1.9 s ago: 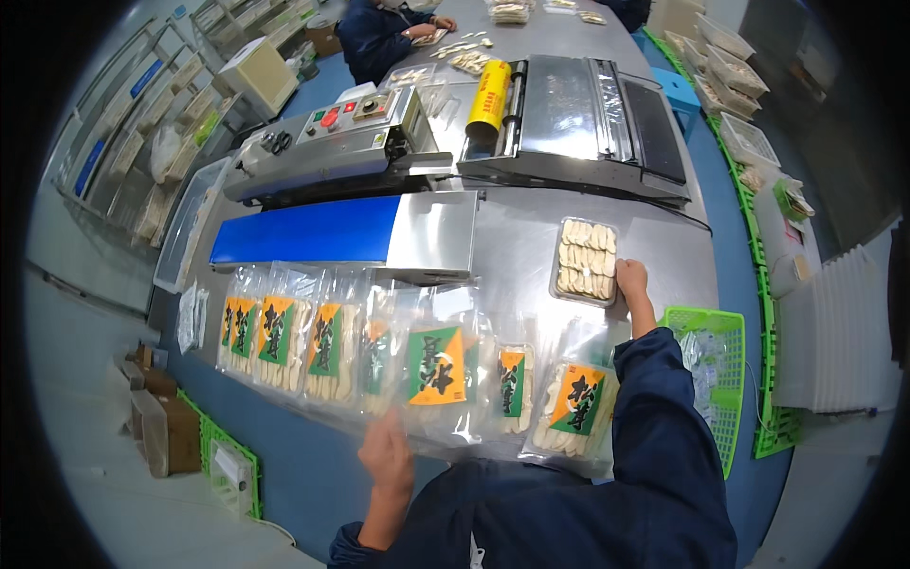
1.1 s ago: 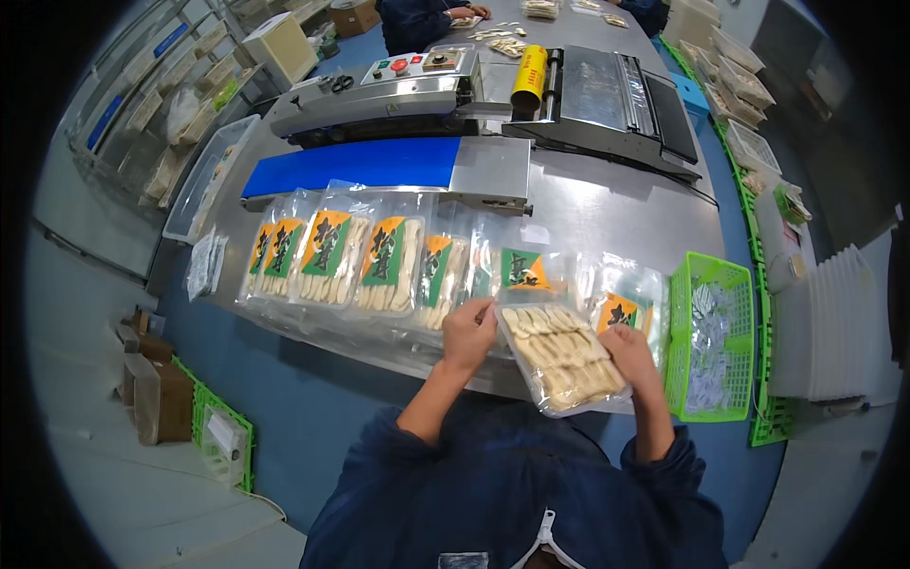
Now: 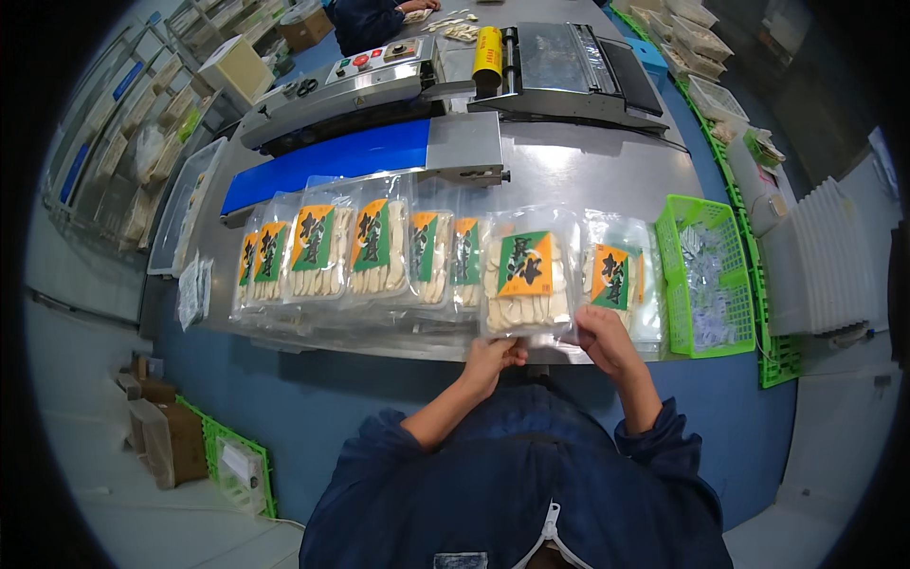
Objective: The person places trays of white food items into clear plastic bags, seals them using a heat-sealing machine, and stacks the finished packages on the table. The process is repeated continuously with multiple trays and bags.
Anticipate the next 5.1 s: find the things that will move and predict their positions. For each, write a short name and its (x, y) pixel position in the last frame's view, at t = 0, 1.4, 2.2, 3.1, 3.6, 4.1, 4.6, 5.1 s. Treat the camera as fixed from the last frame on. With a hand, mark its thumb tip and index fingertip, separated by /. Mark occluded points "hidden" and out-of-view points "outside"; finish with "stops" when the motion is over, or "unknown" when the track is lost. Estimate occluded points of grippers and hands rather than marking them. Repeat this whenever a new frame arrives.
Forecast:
clear tray of white slices: (528, 284) (551, 339) (566, 334) (553, 309) (569, 304) (563, 289) (613, 285) (597, 259)
clear bag with orange-green label: (528, 276) (552, 335) (566, 333) (555, 306) (576, 298) (567, 281) (613, 280) (597, 259)
left hand: (514, 340)/(520, 337) (496, 315)/(518, 307) (511, 311)/(540, 298) (489, 295)/(511, 289) (509, 292)/(537, 289) (516, 306)/(532, 296) (272, 497)/(248, 479) (312, 311)/(285, 291)
right hand: (583, 316)/(576, 324) (692, 329)/(695, 327) (642, 326)/(617, 303) (708, 242)/(705, 251) (629, 264)/(631, 268) (639, 274)/(626, 274) (651, 243)/(654, 251) (418, 218)/(421, 212)

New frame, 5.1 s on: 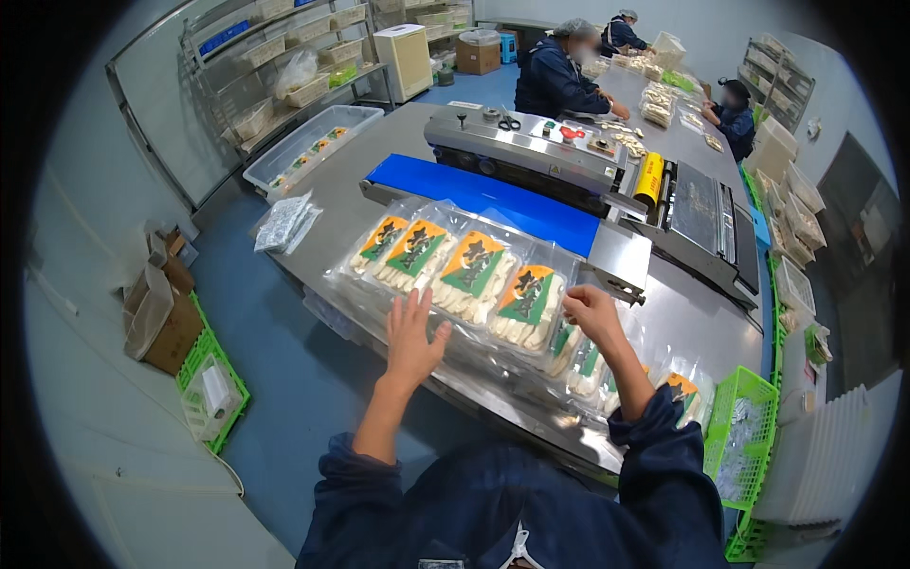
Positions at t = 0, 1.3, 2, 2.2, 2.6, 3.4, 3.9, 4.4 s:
clear tray of white slices: (678, 397) (678, 397) (654, 415) (646, 413) (640, 366) (640, 366) hidden hidden
clear bag with orange-green label: (678, 397) (678, 397) (655, 414) (647, 412) (641, 366) (641, 366) hidden hidden
bagged tray of white slices: (469, 273) (469, 273) (469, 273) (469, 273) (469, 273) (448, 270) (554, 290) (604, 288)
bagged tray of white slices: (528, 303) (476, 275) (528, 304) stops
left hand: (448, 326)/(430, 293) (465, 218)/(477, 232) (385, 232)/(386, 229) (374, 239)/(374, 234) (373, 258)/(370, 241) (409, 226)/(412, 217) (551, 215)/(553, 231) (595, 223)/(597, 231)
right hand: (571, 300)/(571, 295) (541, 242)/(539, 247) (696, 372)/(693, 375) (684, 371)/(680, 379) (655, 292)/(653, 296) (502, 236)/(500, 240) (614, 254)/(609, 262) (660, 257)/(656, 263)

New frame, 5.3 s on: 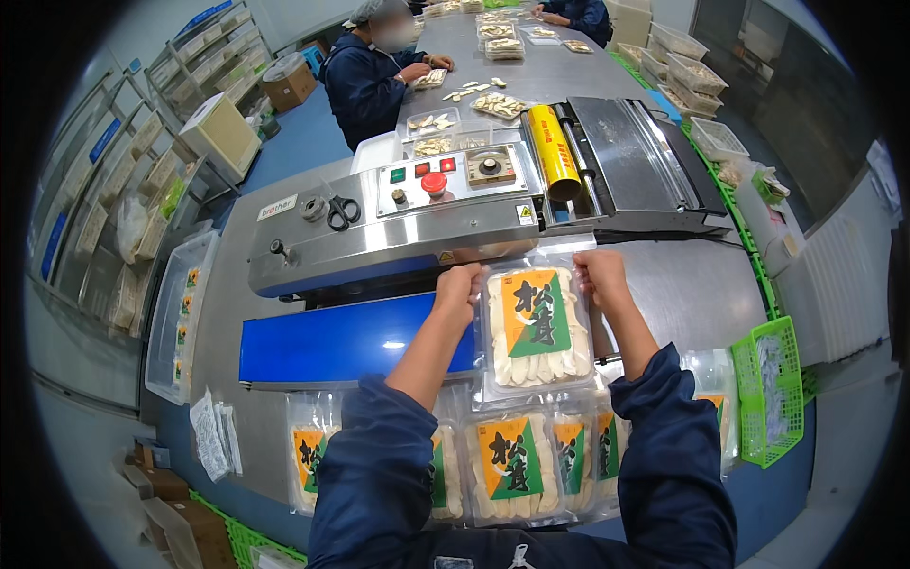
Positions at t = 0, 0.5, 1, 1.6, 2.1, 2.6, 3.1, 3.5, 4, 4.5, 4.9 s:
bagged tray of white slices: (536, 321) (497, 321) (407, 312) (407, 312) (407, 312) (407, 312) (407, 312) (407, 312) (260, 340) (256, 367) (239, 402)
bagged tray of white slices: (512, 462) (512, 462) (512, 462) (514, 453) (600, 438) (584, 461) (580, 470) (558, 473) (550, 490) (531, 482) (501, 453)
left hand: (479, 266)/(481, 270) (394, 360)/(395, 352) (444, 479)/(446, 471) (372, 465)/(363, 450) (274, 419)/(272, 409) (275, 414)/(278, 407) (260, 404)/(268, 402) (257, 399)/(275, 399) (243, 386)/(248, 382) (250, 404)/(250, 403) (418, 368)/(423, 368)
right hand: (575, 255)/(576, 263) (531, 258)/(533, 264) (508, 275)/(504, 279) (561, 373)/(565, 384) (650, 373)/(635, 372) (645, 398)/(634, 394) (645, 410)/(632, 405) (628, 413)/(616, 410) (622, 431)/(610, 428) (613, 422)/(603, 418) (589, 364)/(585, 373)

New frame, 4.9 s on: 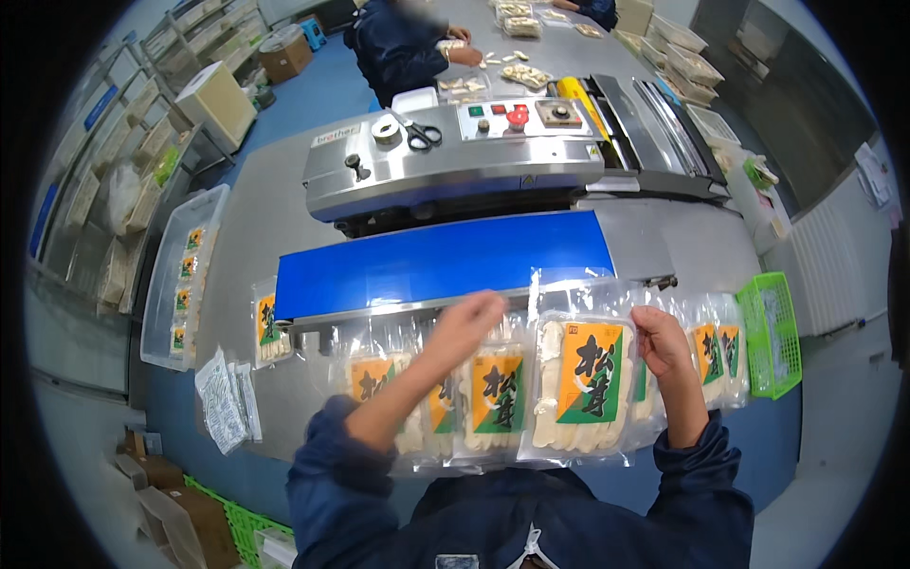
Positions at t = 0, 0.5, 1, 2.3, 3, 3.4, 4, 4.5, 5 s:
bagged tray of white slices: (586, 381) (637, 332) (644, 255) (478, 295) stops
bagged tray of white slices: hidden (586, 417) (586, 417) (586, 417) (630, 408) (641, 323) (621, 267) (601, 266) (470, 305)
left hand: (491, 304)/(488, 307) (566, 241)/(570, 250) (566, 209)/(569, 214) (498, 439)/(495, 420) (582, 338)/(579, 340) (592, 245)/(593, 256) (549, 212)/(552, 216) (483, 249)/(475, 238) (439, 436)/(410, 413)
right hand: (638, 307)/(634, 316) (666, 256)/(665, 270) (654, 215)/(656, 223) (574, 238)/(568, 235) (670, 330)/(668, 340) (678, 257)/(678, 267) (641, 212)/(642, 220) (602, 208)/(607, 216) (581, 223)/(575, 221)

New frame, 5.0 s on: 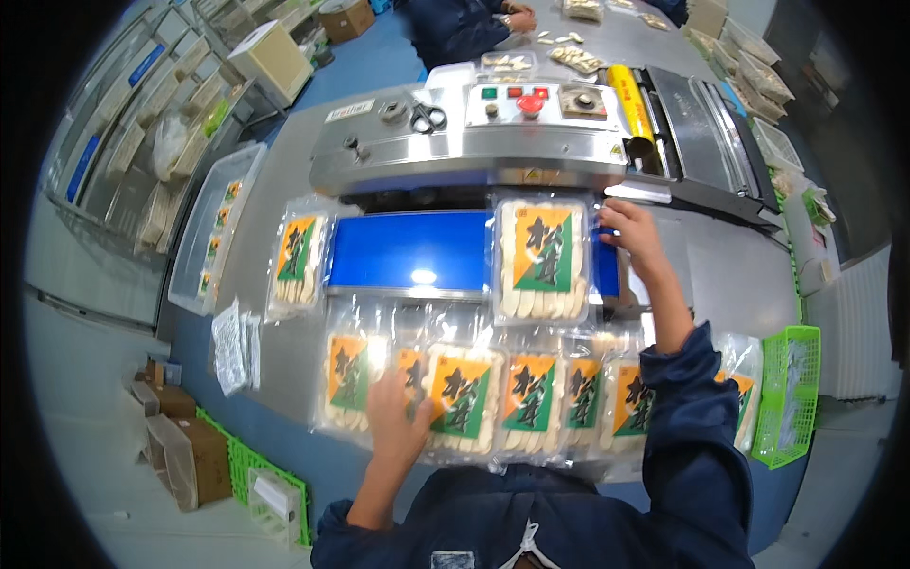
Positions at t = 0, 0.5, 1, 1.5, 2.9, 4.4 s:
bagged tray of white slices: (461, 398) (487, 403) (607, 430) (674, 307) (564, 255) (380, 238)
left hand: (428, 403)/(403, 376) (466, 419)/(455, 389) (571, 331)/(575, 335) (612, 228)/(614, 235) (373, 289)/(369, 278) (493, 267)/(495, 279)
right hand: (607, 211)/(601, 208) (541, 337)/(545, 342) (669, 342)/(667, 357) (708, 252)/(705, 261) (603, 197)/(603, 207) (601, 287)/(593, 293)

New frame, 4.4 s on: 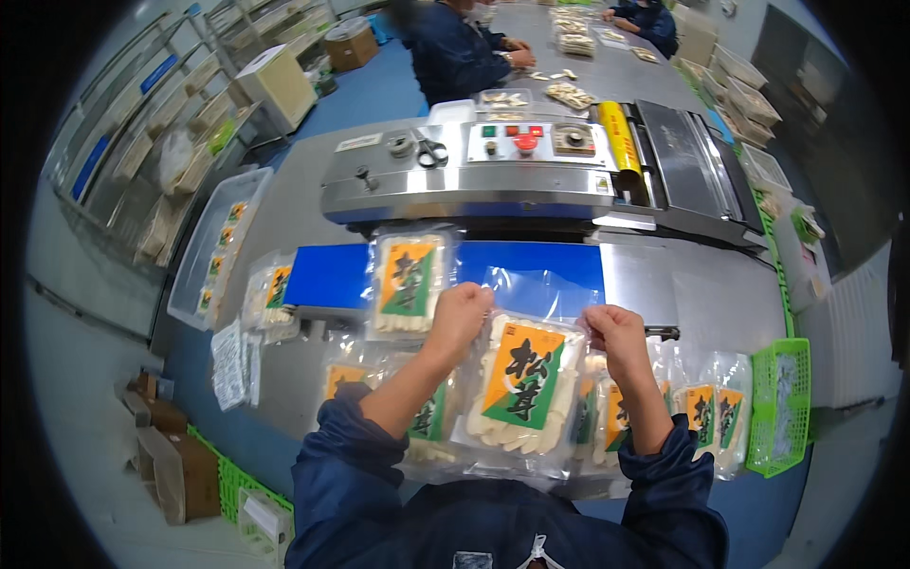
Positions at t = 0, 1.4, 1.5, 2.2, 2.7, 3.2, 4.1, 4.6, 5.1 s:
bagged tray of white slices: (407, 283) (407, 283) (407, 283) (283, 281) (271, 282) (260, 250) stops
bagged tray of white slices: (523, 383) (592, 287) (591, 281) (375, 272) stops
bagged tray of white slices: (523, 416) (523, 416) (523, 416) (523, 416) (523, 416) (532, 411) (625, 340) (628, 299) (587, 293)
left hand: (491, 293)/(492, 304) (540, 227)/(543, 233) (524, 229)/(526, 233) (275, 331)/(283, 343) (235, 321)/(234, 318) (381, 377)/(385, 368) (586, 264)/(589, 274) (590, 232)/(592, 239) (546, 229)/(550, 234)
right hand: (590, 311)/(583, 317) (632, 231)/(635, 242) (626, 230)/(629, 241) (628, 284)/(625, 289) (609, 398)/(605, 402) (572, 351)/(576, 359) (679, 278)/(679, 291) (676, 245)/(677, 253) (634, 235)/(634, 243)

